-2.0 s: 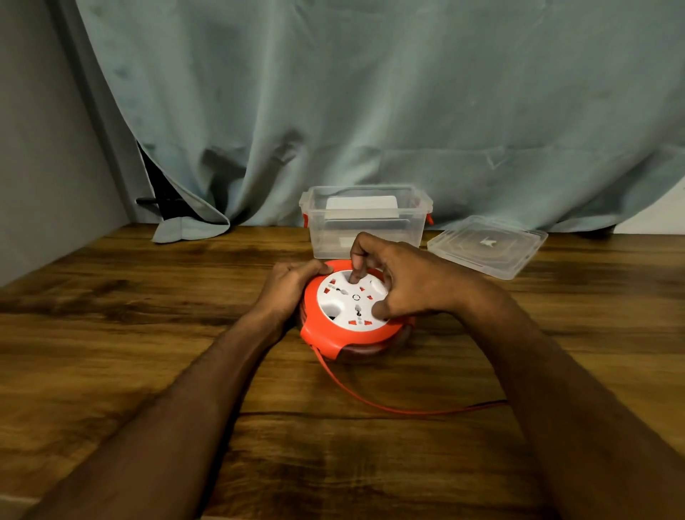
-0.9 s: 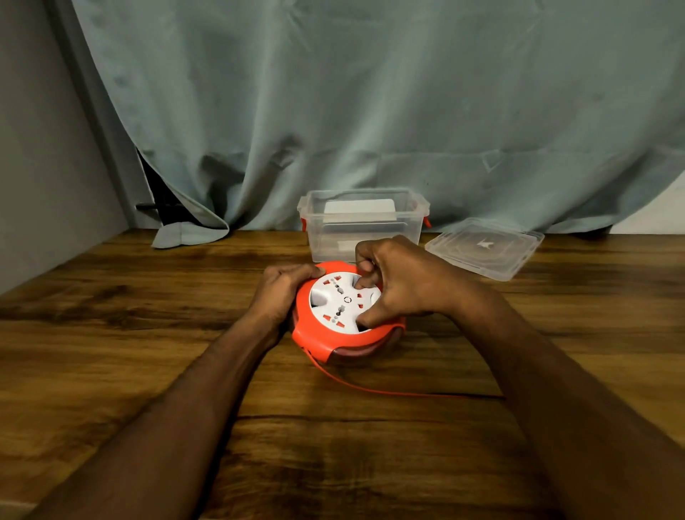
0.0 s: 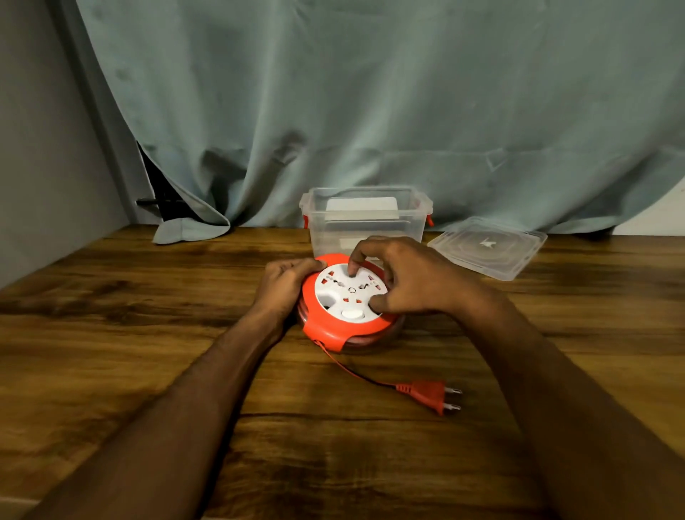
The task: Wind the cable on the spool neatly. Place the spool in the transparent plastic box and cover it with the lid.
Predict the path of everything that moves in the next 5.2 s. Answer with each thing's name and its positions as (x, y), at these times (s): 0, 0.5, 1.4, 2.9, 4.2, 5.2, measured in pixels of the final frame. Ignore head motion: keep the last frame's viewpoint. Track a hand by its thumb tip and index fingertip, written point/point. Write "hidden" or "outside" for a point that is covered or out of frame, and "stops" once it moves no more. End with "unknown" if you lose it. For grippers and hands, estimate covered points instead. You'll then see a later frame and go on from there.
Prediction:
red and white extension cable spool: (351, 298) (351, 299) (352, 299) (374, 335) (381, 383) (381, 383)
transparent plastic box with red latches: (366, 221) (366, 221) (366, 221) (366, 221) (365, 214) (368, 268)
left hand: (322, 266)/(327, 274) (322, 267)/(331, 272) (325, 265)/(329, 274) (333, 299)/(331, 314) (319, 226)/(312, 221) (276, 287)/(299, 290)
right hand: (369, 306)/(349, 271) (362, 316)/(343, 247) (337, 298)/(352, 273) (405, 305)/(406, 300) (394, 241)/(421, 215) (429, 321)/(452, 285)

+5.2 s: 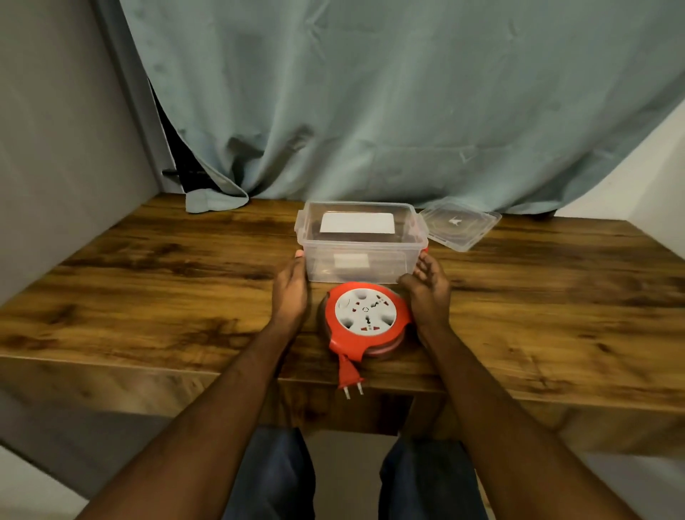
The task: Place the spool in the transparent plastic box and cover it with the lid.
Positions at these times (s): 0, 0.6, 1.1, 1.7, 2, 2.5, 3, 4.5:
red and white extension cable spool: (365, 315) (365, 313) (399, 282) (349, 200) (352, 229) (352, 240) (368, 238) (370, 240)
transparent plastic box with red latches: (362, 242) (356, 241) (356, 241) (367, 250) (366, 247) (362, 247) (380, 243) (383, 245)
transparent plastic lid: (457, 224) (457, 224) (457, 224) (457, 224) (457, 224) (457, 224) (457, 224) (423, 190)
left hand: (299, 254)/(314, 255) (322, 299)/(320, 297) (313, 249)/(286, 225) (333, 252)/(295, 224) (333, 249)/(295, 221) (332, 252)/(297, 224) (345, 251)/(309, 218) (346, 261)/(319, 221)
right hand: (400, 278)/(417, 255) (377, 308)/(399, 303) (418, 271)/(430, 235) (357, 178)/(350, 152) (357, 209)/(349, 187) (356, 223)/(354, 202) (391, 219)/(377, 204) (443, 194)/(446, 182)

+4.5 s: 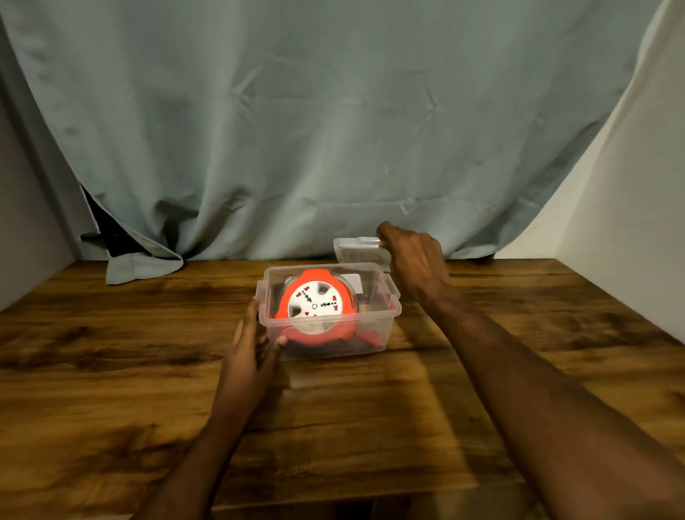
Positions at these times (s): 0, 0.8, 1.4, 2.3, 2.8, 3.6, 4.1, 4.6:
transparent plastic lid: (364, 252) (324, 261) (325, 285) (326, 287) (322, 288) (319, 289) (317, 290) (313, 298)
left hand: (288, 335)/(255, 293) (253, 283)/(241, 266) (265, 286)/(251, 277) (266, 286)/(261, 278) (265, 285)/(259, 276) (267, 291)/(236, 274) (260, 294)/(247, 280) (255, 290)/(256, 279)
right hand: (384, 254)/(386, 243) (404, 245)/(394, 246) (383, 274)/(395, 274) (371, 284)/(380, 295) (383, 276)/(398, 280) (382, 279)/(388, 263) (382, 281)/(378, 273) (374, 294)/(373, 290)

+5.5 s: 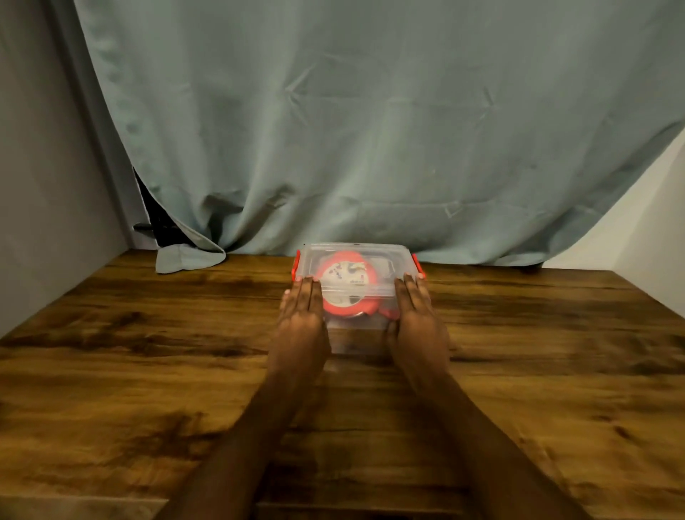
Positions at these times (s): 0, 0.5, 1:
transparent plastic box with red latches: (358, 297) (352, 260) (350, 258)
transparent plastic lid: (356, 266) (351, 238) (350, 237)
left hand: (317, 315)/(310, 274) (315, 285)/(313, 244) (325, 242)/(300, 219)
right hand: (394, 318)/(403, 280) (383, 281)/(390, 243) (378, 265)/(398, 230)

